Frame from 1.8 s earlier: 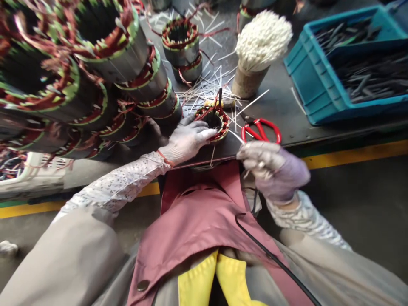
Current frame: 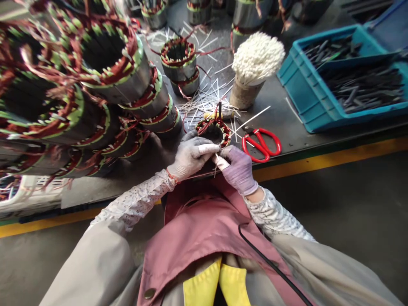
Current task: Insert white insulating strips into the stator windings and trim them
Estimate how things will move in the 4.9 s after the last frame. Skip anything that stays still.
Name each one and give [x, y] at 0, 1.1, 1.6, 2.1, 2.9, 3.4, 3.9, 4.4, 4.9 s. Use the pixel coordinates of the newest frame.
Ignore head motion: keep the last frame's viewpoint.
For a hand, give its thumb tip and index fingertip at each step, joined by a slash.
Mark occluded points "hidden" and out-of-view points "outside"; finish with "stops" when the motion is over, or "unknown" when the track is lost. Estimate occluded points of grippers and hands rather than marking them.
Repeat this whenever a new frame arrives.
stator with copper windings: [213, 135] [210, 130] [211, 137] [216, 135] [221, 134] stops
white insulating strip: [216, 163] [221, 137] [265, 124] stops
white insulating strip: hidden hidden hidden [268, 131] [234, 171] [227, 159] [227, 162] [224, 156] [231, 157]
left hand: [215, 149]/[218, 150] [211, 151]/[219, 145] [199, 150]/[209, 145] [203, 150]/[214, 143] [218, 154]/[226, 140] [223, 148]/[224, 143] [224, 148]/[227, 149] [223, 149]/[228, 149] [222, 151]/[227, 144]
right hand: [216, 156]/[217, 160] [227, 104]/[222, 115] [276, 53]/[270, 66] [310, 141]/[301, 136] [244, 196]/[240, 191] [227, 162]/[225, 164] [223, 158]/[224, 162] [219, 152]/[222, 158] [236, 163]/[235, 169]

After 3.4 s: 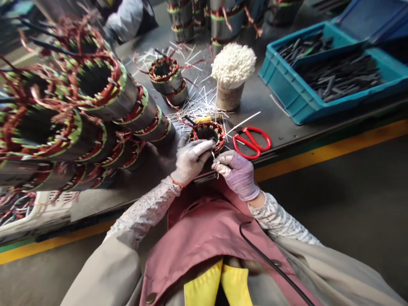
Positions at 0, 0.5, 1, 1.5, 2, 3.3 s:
red-handled scissors: [249, 140] [249, 140] [249, 140] [249, 140] [249, 140] [249, 166]
left hand: [211, 151]/[212, 146] [212, 150]/[216, 151] [211, 151]/[216, 151] [210, 153]/[214, 146] [201, 158]/[202, 140] [197, 159]/[199, 154]
right hand: [214, 163]/[214, 165] [211, 159]/[213, 163] [207, 155]/[212, 160] [219, 163]/[221, 168] unknown

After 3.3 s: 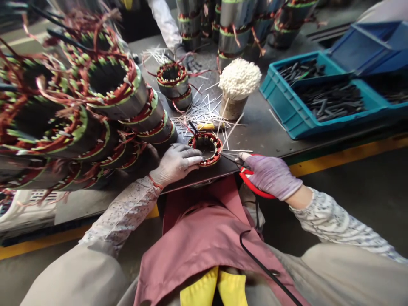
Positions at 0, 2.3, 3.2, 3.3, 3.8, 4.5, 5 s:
stator with copper windings: [205, 149] [227, 149] [190, 126] stops
stator with copper windings: [172, 80] [188, 126] [192, 158] [193, 159] [191, 157] [191, 159] [195, 154]
red-handled scissors: [250, 174] hidden [250, 155] stops
white insulating strip: hidden hidden hidden hidden [181, 161] [190, 177] [212, 193]
left hand: [200, 165]/[202, 160] [198, 135]/[202, 119] [191, 178]/[199, 156] [188, 180]/[197, 155] [183, 177]/[193, 160] [185, 178]/[191, 170] [197, 177]/[196, 164]
right hand: [242, 168]/[239, 154] [222, 182]/[223, 164] [247, 82]/[247, 80] [261, 65]/[259, 68] [200, 176]/[201, 175] [210, 186]/[212, 186] [231, 216]/[229, 216]

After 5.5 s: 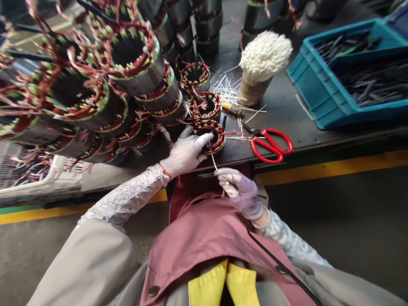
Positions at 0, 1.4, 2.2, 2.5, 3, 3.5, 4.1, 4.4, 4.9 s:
stator with copper windings: [209, 138] [206, 136] [206, 136] [211, 133] [211, 140] [214, 139] [218, 134] [219, 135] [217, 132]
white insulating strip: [214, 161] [207, 143] [220, 145] [259, 126] stops
white insulating strip: hidden hidden hidden hidden hidden [274, 68] [226, 166] [222, 156] [221, 159]
left hand: [205, 155]/[211, 137] [207, 155]/[208, 129] [189, 144]/[193, 147] [201, 141]/[203, 141] [201, 154]/[205, 149] [209, 154]/[216, 144] [214, 150]/[222, 142] [216, 150]/[222, 133] [219, 144]/[222, 146]
right hand: [222, 179]/[220, 177] [218, 158]/[219, 165] [210, 146]/[204, 141] [258, 90]/[258, 81] [275, 44]/[278, 42] [305, 47]/[305, 55] [237, 192]/[232, 187] [226, 169]/[223, 165] [218, 157]/[218, 159]

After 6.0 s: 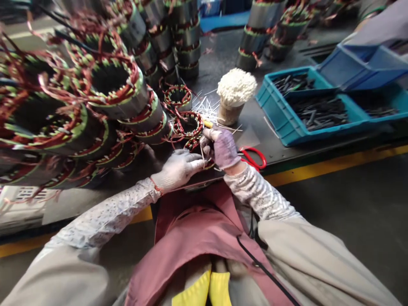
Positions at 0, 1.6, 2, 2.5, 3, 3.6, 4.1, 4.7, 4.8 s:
white insulating strip: [203, 153] [239, 150] stops
white insulating strip: hidden hidden [210, 193] [210, 191] [210, 191] [209, 191] [208, 192] [222, 205] [221, 203]
left hand: [198, 167]/[206, 164] [201, 175]/[205, 167] [201, 174]/[204, 165] [201, 174]/[203, 165] [200, 174]/[205, 157] [201, 174]/[205, 158] [203, 174]/[207, 174] [201, 174]/[207, 163] [200, 174]/[205, 159]
right hand: [211, 127]/[207, 143] [257, 161]/[247, 159] [226, 226]/[220, 222] [225, 220]/[219, 217] [223, 219]/[218, 217] [217, 221]/[214, 221] [215, 221]/[210, 220] [202, 178]/[205, 185] [205, 181]/[206, 186]

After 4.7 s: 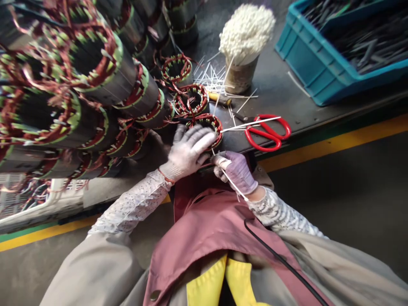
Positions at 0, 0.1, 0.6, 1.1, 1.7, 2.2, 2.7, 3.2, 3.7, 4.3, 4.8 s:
stator with copper windings: [205, 133] [205, 132] [205, 132] [200, 129] [197, 130] [198, 129] [197, 128] [198, 129] [197, 130] [198, 133] [200, 140]
red-handled scissors: [265, 131] [265, 131] [265, 131] [265, 131] [265, 131] [265, 131] [265, 131] [265, 131] [265, 131] [257, 132] [252, 164]
white insulating strip: [232, 182] [231, 180] [231, 177] [212, 169] [213, 162] [214, 161] [209, 149] [211, 151] [201, 163] hidden hidden
left hand: [207, 152]/[213, 139] [206, 152]/[210, 135] [205, 152]/[210, 141] [202, 149]/[208, 132] [201, 145]/[202, 130] [206, 141]/[208, 137] [205, 140]/[209, 140] [206, 143]/[211, 142] [206, 150]/[211, 143] [200, 158]/[202, 140] [205, 159]/[206, 147]
right hand: [207, 156]/[212, 162] [212, 158]/[214, 164] [206, 150]/[211, 157] [202, 144]/[209, 152] [208, 153]/[212, 152] [214, 169]/[206, 160] [199, 153]/[206, 160] [202, 148]/[209, 145] [223, 133]/[226, 150] [261, 135]/[263, 119] [244, 163]/[237, 147]

